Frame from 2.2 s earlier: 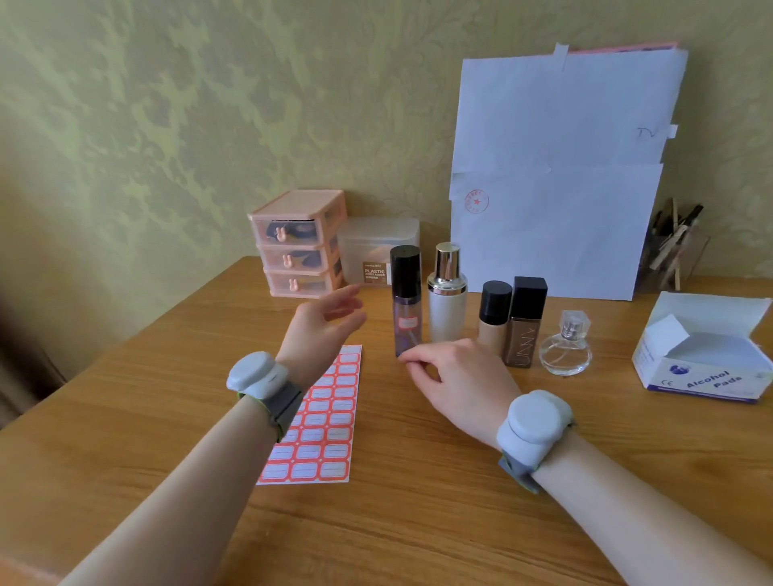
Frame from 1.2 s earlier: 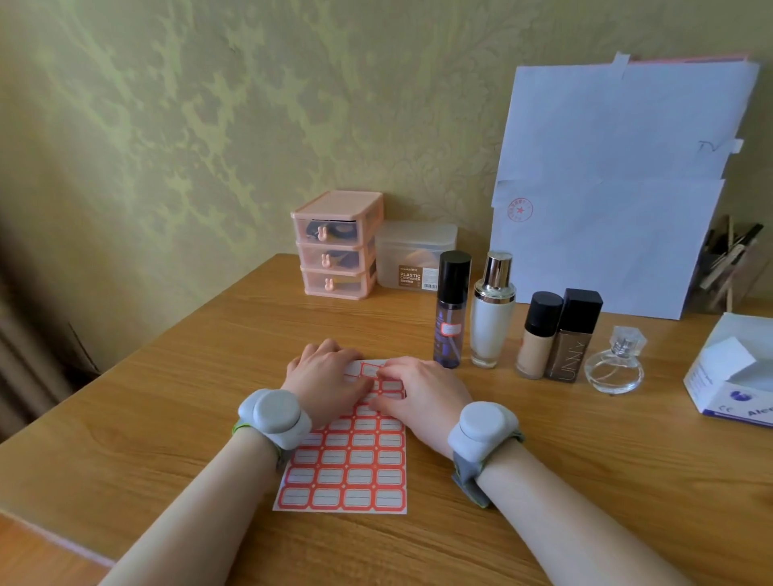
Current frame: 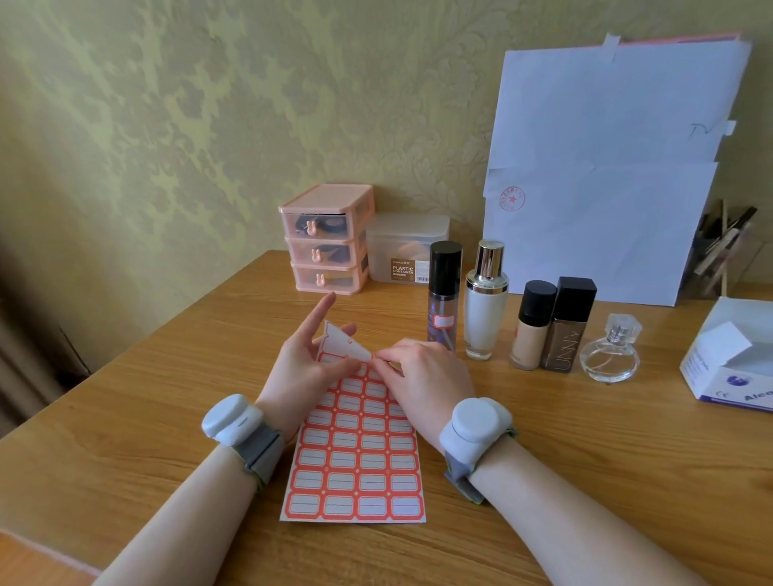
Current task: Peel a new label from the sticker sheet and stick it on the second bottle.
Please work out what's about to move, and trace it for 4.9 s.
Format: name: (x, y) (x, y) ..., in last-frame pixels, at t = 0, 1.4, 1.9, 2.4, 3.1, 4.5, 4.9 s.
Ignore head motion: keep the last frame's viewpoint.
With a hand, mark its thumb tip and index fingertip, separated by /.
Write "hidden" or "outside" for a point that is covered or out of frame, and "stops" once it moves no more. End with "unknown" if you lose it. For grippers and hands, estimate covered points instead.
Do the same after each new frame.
small red-bordered label: hidden hidden hidden (369, 347) hidden (505, 337) (528, 353)
left hand: (362, 363)/(334, 290) (358, 361)/(332, 277) (358, 357)/(323, 276) (355, 353)/(315, 273) (362, 354)/(311, 268) (486, 333)/(494, 341) (507, 347)/(518, 350)
right hand: (372, 352)/(374, 364) (367, 352)/(368, 356) (373, 346)/(375, 358) (371, 349)/(373, 346) (372, 346)/(370, 349) (517, 340)/(517, 318) (544, 352)/(538, 354)

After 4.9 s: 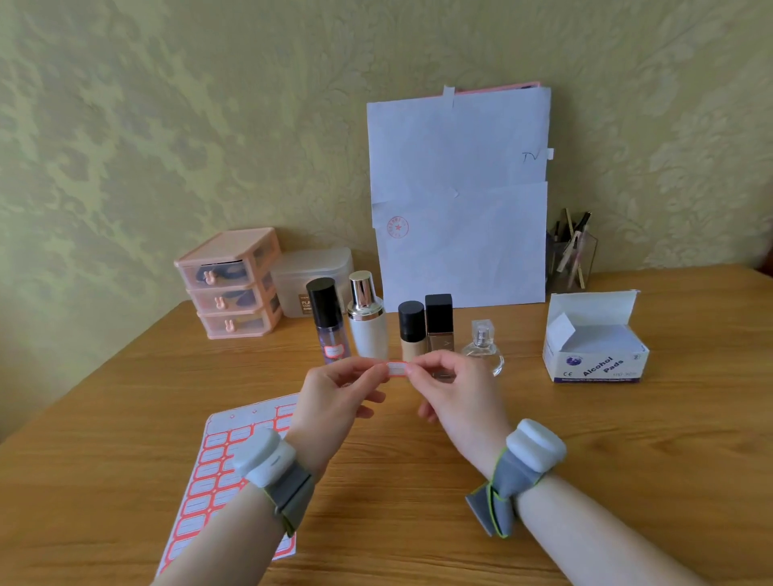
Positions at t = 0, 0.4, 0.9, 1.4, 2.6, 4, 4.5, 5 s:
white bottle with gold cap: (368, 323) (368, 323) (371, 324) (382, 345) (388, 369) (392, 374) (394, 370) (392, 368)
small red-bordered label: (397, 369) (410, 362) (409, 362) (413, 364) (395, 374) stops
left hand: (380, 366)/(390, 367) (367, 322)/(346, 288) (384, 315)/(359, 296) (399, 336)/(367, 307) (381, 354)/(390, 353) (390, 366)/(399, 357) (387, 363)/(403, 349) (392, 367)/(406, 350)
right hand: (409, 365)/(405, 368) (422, 362)/(417, 369) (420, 362)/(416, 371) (421, 364)/(417, 369) (404, 367)/(407, 377) (420, 351)/(417, 345) (409, 363)/(406, 333) (409, 364)/(404, 330)

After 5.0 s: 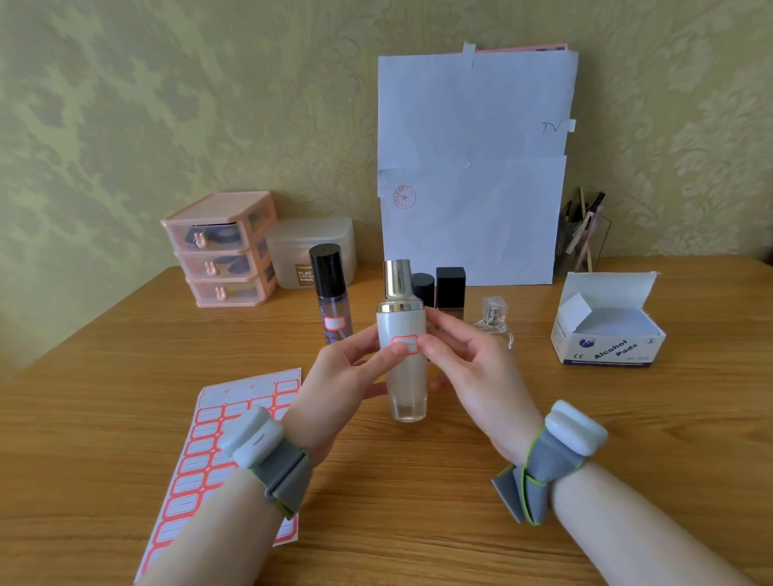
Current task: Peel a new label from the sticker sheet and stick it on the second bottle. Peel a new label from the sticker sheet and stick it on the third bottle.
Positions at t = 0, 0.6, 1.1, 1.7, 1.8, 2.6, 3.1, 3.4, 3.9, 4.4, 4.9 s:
red-bordered sticker sheet: (222, 462) (222, 462) (222, 462) (222, 462) (222, 462) (222, 462) (205, 475) (213, 475) (248, 493) (249, 494) (263, 488)
white bottle with gold cap: (403, 341) (400, 338) (397, 337) (388, 331) (381, 325) (372, 303) stops
small red-bordered label: (406, 344) (405, 350) (399, 355) (388, 350) (382, 344) (377, 318) stops
small red-bordered label: hidden hidden hidden hidden hidden hidden (280, 386) (280, 386) (309, 377) (297, 378) (298, 376)
left hand: (403, 339)/(416, 323) (399, 368)/(412, 323) (392, 372)/(402, 321) (384, 368)/(372, 359) (384, 369)/(372, 372) (323, 350)/(330, 365) (244, 384)/(235, 359) (280, 383)/(268, 345) (300, 381)/(301, 342) (285, 389)/(297, 344) (294, 384)/(295, 338)
right hand: (421, 338)/(416, 302) (416, 351)/(412, 301) (406, 365)/(411, 307) (381, 374)/(400, 367) (377, 365)/(402, 366) (378, 352)/(379, 362) (265, 418)/(281, 383) (274, 420)/(289, 385) (318, 370)/(318, 348) (302, 374)/(303, 366) (296, 375)/(300, 364)

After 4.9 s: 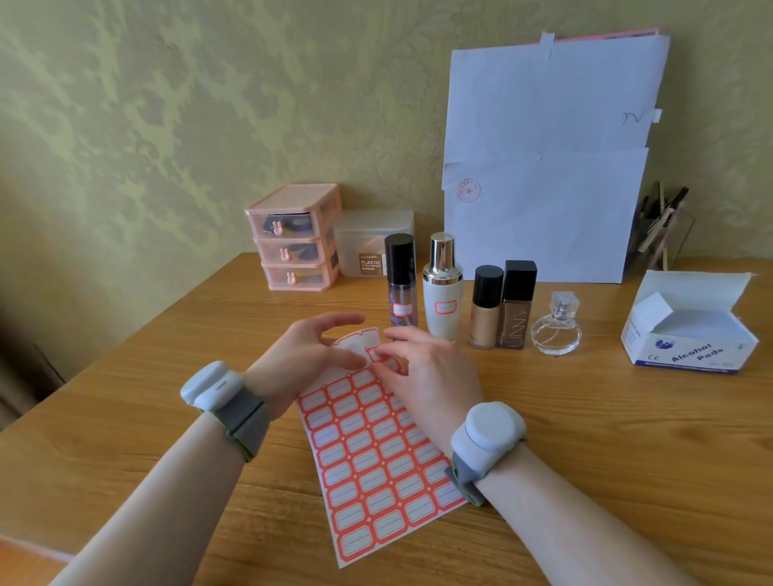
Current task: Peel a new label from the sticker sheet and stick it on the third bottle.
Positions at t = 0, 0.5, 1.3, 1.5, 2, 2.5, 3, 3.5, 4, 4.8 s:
red-bordered sticker sheet: (374, 441) (380, 442) (382, 442) (381, 440) (392, 434) (388, 433) (389, 432) (394, 431) stops
left hand: (367, 363)/(367, 321) (368, 360)/(368, 324) (370, 356)/(367, 322) (371, 353)/(368, 323) (370, 351)/(367, 322) stops
right hand: (371, 355)/(373, 345) (375, 352)/(371, 351) (371, 354)/(373, 348) (372, 350)/(372, 351) (380, 345)/(377, 346) (373, 351)/(376, 349) (384, 343)/(380, 349) (376, 348)/(378, 346) (383, 342)/(381, 349) (386, 344)/(383, 328)

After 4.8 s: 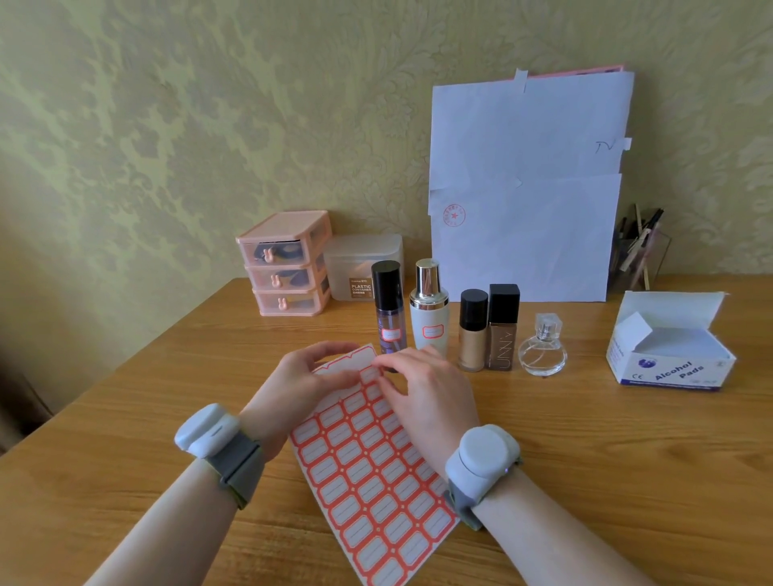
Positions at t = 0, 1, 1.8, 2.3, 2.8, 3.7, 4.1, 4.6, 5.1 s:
red-bordered sticker sheet: (372, 462) (381, 465) (384, 457) (387, 455) (386, 457) (388, 453) (386, 451) (382, 449) (336, 467)
left hand: (360, 374)/(359, 348) (364, 373)/(360, 344) (363, 368)/(356, 340) (366, 368)/(359, 345) (369, 367)/(360, 344) (366, 365)/(357, 338) (361, 361)/(353, 337) (354, 370)/(350, 361) (333, 385)/(341, 368)
right hand: (374, 371)/(371, 354) (370, 372)/(370, 372) (375, 373)/(376, 369) (369, 371)/(373, 369) (378, 367)/(377, 374) (382, 366)/(383, 372) (379, 369)/(380, 365) (383, 364)/(383, 362) (391, 352)/(389, 358)

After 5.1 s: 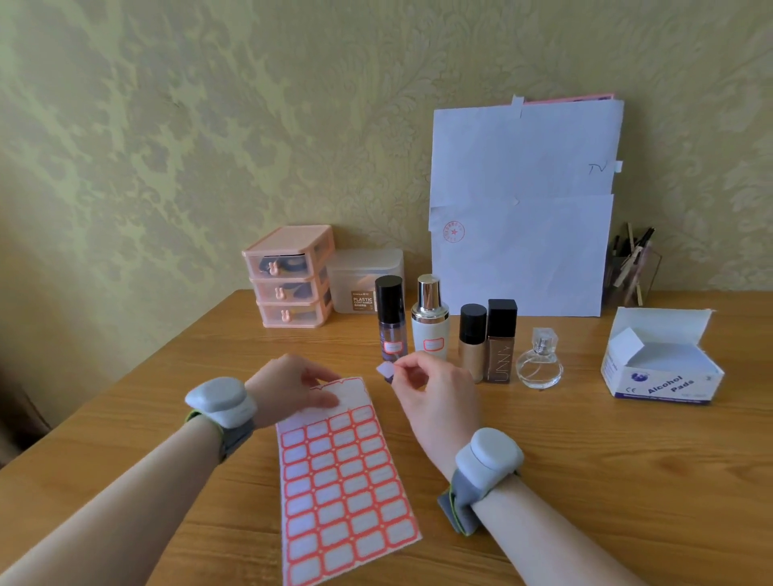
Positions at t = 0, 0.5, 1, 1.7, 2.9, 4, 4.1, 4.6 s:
red-bordered sticker sheet: (338, 477) (334, 461) stops
beige foundation bottle with round black cap: (472, 342) (472, 342) (472, 342) (472, 342) (512, 358) (496, 353) (496, 356) (500, 359)
small red-bordered label: (385, 370) (412, 369) (472, 372) (514, 366) (539, 352) (518, 364) (506, 368) (503, 369)
left hand: (335, 397)/(343, 380) (407, 353)/(415, 376) (461, 377)/(469, 388) (463, 357)/(461, 354) (517, 375)/(523, 373) (507, 384)/(503, 370) (510, 386)/(499, 373) (520, 391)/(496, 379)
right hand: (393, 364)/(391, 371) (414, 366)/(418, 371) (486, 367)/(474, 359) (528, 362)/(516, 363) (547, 348)/(530, 350) (522, 357)/(516, 362) (512, 363)/(508, 367) (505, 366)/(506, 369)

